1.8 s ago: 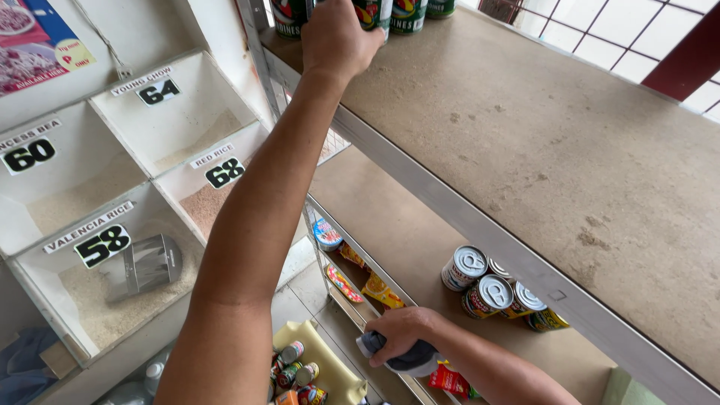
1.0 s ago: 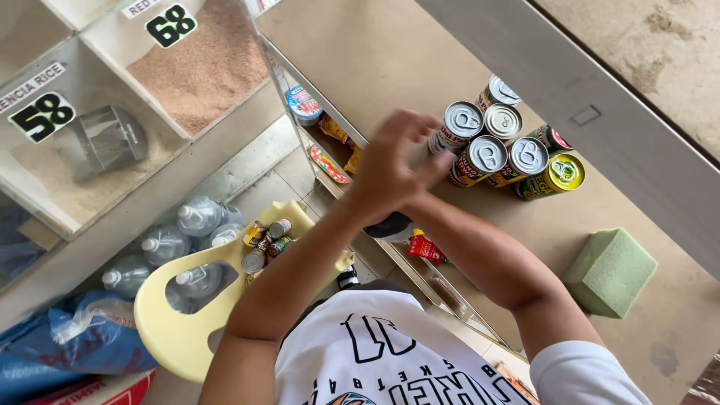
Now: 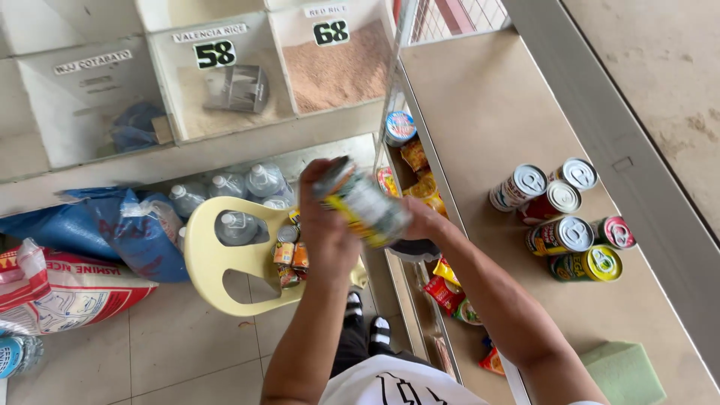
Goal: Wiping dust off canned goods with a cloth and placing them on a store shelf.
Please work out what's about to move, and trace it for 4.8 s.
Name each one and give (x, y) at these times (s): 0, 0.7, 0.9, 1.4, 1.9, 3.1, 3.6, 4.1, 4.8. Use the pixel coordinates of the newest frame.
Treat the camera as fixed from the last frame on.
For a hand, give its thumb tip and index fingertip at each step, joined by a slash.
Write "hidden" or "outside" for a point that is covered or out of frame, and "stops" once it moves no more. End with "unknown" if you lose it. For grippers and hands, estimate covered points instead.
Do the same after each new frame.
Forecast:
gray cloth: (414, 247) (325, 204) (330, 187) (330, 189) (304, 193) (348, 207) (341, 203) (390, 221) (395, 231)
green Young's Town sardine can: (362, 204) (334, 217) (338, 212) (325, 228) (333, 237) (378, 194) (370, 203) (382, 180) (385, 174)
left hand: (348, 209)/(331, 158) (333, 193)/(351, 181) (337, 201)/(350, 187) (337, 244)/(331, 191) (298, 203)/(309, 196) (375, 230)/(359, 187) (358, 229)/(354, 184) (366, 247)/(378, 196) (376, 257)/(389, 213)
right hand: (374, 224)/(373, 201) (329, 246)/(309, 164) (328, 203)/(325, 140) (328, 200)/(331, 151) (352, 204)/(335, 184) (404, 163)/(363, 177) (395, 174)/(362, 189) (398, 166)/(375, 189) (388, 171)/(380, 167)

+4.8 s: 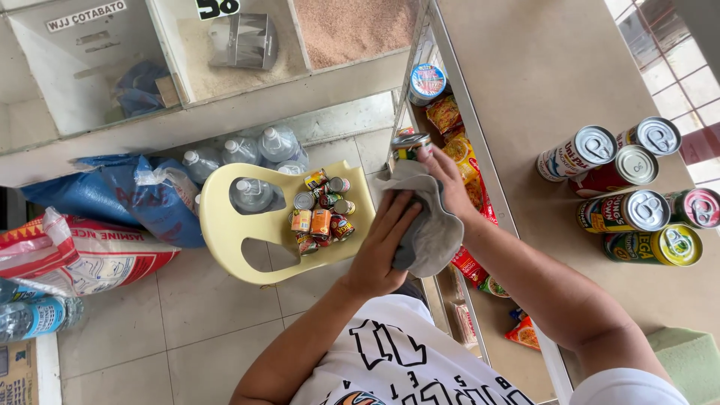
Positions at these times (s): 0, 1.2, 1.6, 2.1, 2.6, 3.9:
gray cloth: (425, 223) (422, 208) (412, 199) (408, 203) (422, 215) (415, 195)
left hand: (403, 251)/(419, 203) (405, 249)/(416, 199) (382, 236)/(405, 198) (397, 241)/(410, 185) (421, 250)/(420, 199) (401, 217)/(419, 173)
right hand: (416, 153)/(406, 147) (427, 153)/(394, 158) (444, 147)/(399, 161) (408, 143)/(389, 148) (409, 125)/(378, 138) (405, 156)/(389, 164)

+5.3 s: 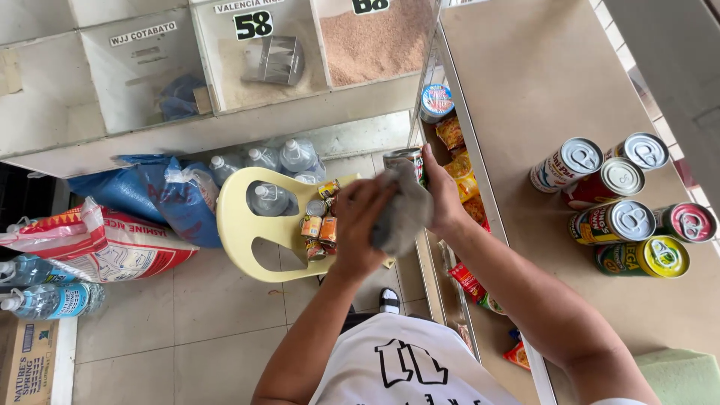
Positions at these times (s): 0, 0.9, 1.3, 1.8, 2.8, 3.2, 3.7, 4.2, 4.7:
gray cloth: (401, 209) (397, 193) (389, 193) (393, 203) (415, 206) (412, 217) (400, 209) (374, 212) (389, 207)
green Young's Town sardine can: (406, 165) (421, 186) (419, 185) (416, 193) (414, 170) (401, 172) (397, 172) (410, 184) (408, 186)
left hand: (396, 218)/(396, 187) (398, 198)/(401, 173) (395, 200)/(393, 173) (392, 209)/(396, 185) (403, 209)/(412, 186) (397, 216)/(405, 197) (394, 211)/(396, 193) (377, 218)/(375, 194) (384, 206)/(387, 185)
right hand: (430, 148)/(401, 171) (429, 150)/(405, 164) (432, 151)/(408, 166) (433, 154)/(396, 168) (425, 155)/(398, 170) (420, 155)/(389, 159) (402, 161)/(382, 170) (433, 147)/(396, 155) (415, 154)/(385, 167)

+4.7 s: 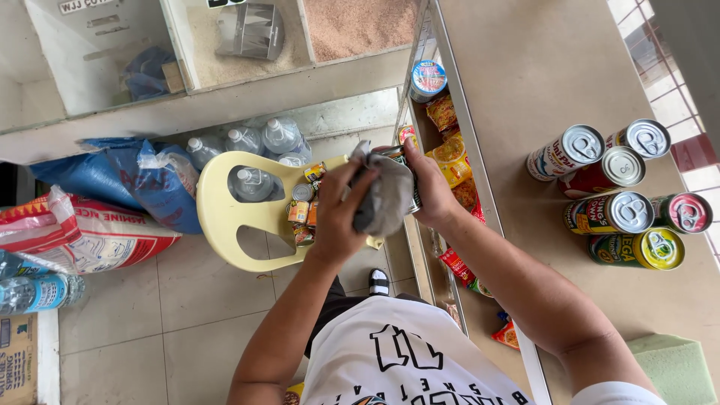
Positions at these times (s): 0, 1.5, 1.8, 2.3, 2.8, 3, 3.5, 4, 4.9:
gray cloth: (382, 195) (409, 221) (401, 201) (409, 227) (414, 210) (410, 203) (411, 199) (401, 200) (419, 213)
green Young's Town sardine can: (403, 171) (399, 164) (393, 158) (408, 170) (417, 160) (412, 154) (410, 149) (407, 152) (426, 159)
left hand: (377, 194)/(381, 171) (400, 218)/(413, 195) (389, 212)/(403, 179) (399, 240)/(416, 205) (415, 218)/(417, 192) (411, 209)/(412, 184) (408, 207)/(415, 184) (394, 214)/(407, 182) (418, 233)/(424, 194)
right hand: (410, 136)/(378, 150) (399, 139)/(380, 156) (398, 142)/(389, 153) (428, 132)/(403, 156) (444, 135)/(408, 142) (439, 133)/(400, 149) (432, 127)/(395, 146) (428, 122)/(397, 149) (449, 140)/(418, 155)

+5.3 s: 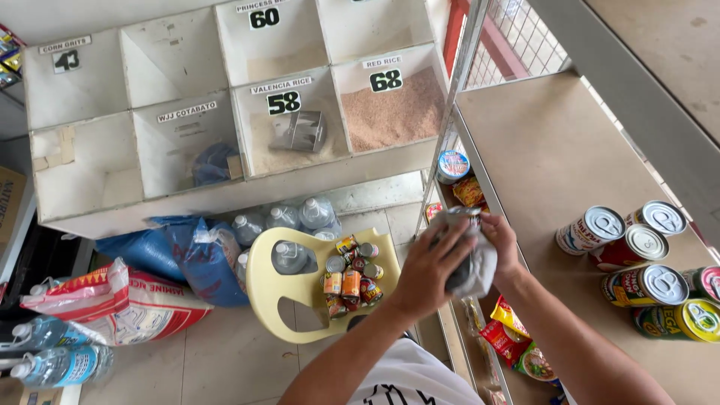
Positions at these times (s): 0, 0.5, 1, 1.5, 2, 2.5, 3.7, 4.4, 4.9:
gray cloth: (467, 256) (452, 243) (449, 235) (442, 230) (451, 257) (414, 222) (435, 252) (437, 235) (443, 245)
green Young's Town sardine can: (468, 220) (470, 236) (463, 230) (459, 229) (455, 216) (444, 234) (449, 219) (454, 227) (461, 224)
left hand: (447, 276)/(476, 235) (442, 257)/(460, 222) (446, 239)/(457, 216) (441, 239)/(450, 213) (433, 262)/(459, 232) (416, 229)/(425, 206) (429, 253)/(446, 232) (426, 252)/(447, 219) (430, 261)/(453, 228)
right hand: (484, 213)/(461, 217) (489, 209)/(459, 213) (484, 201)/(450, 207) (478, 197)/(443, 211) (477, 192)/(449, 213) (462, 202)/(441, 224) (468, 197)/(442, 214) (472, 196)/(440, 210) (488, 200)/(455, 210)

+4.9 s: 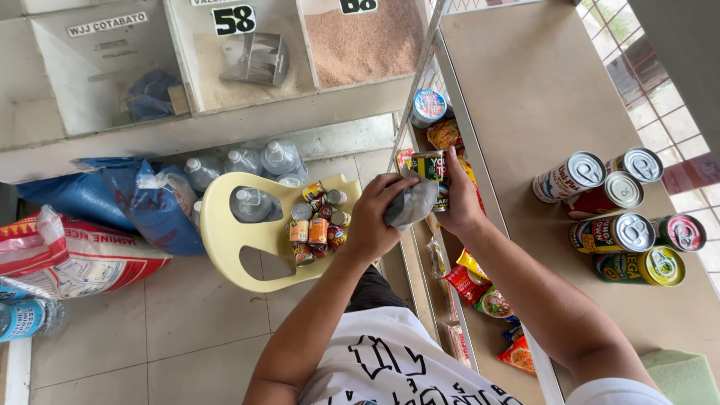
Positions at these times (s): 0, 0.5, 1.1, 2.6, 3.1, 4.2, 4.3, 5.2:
gray cloth: (411, 202) (412, 203) (413, 188) (410, 223) (410, 221) (411, 228) (416, 237) (396, 241)
green Young's Town sardine can: (430, 178) (426, 173) (433, 180) (413, 178) (413, 181) (406, 177) (409, 181) (407, 185)
left hand: (397, 220)/(421, 184) (399, 216)/(422, 181) (407, 196)/(422, 166) (402, 235)/(421, 207) (397, 239)/(417, 202) (411, 242)/(423, 213) (408, 251)/(426, 219) (398, 234)/(404, 216)
right hand: (457, 151)/(423, 163) (453, 147)/(418, 158) (453, 149)/(412, 163) (423, 145)/(394, 170) (440, 155)/(403, 177) (424, 157)/(401, 174) (427, 155)/(403, 173) (430, 151)/(396, 163)

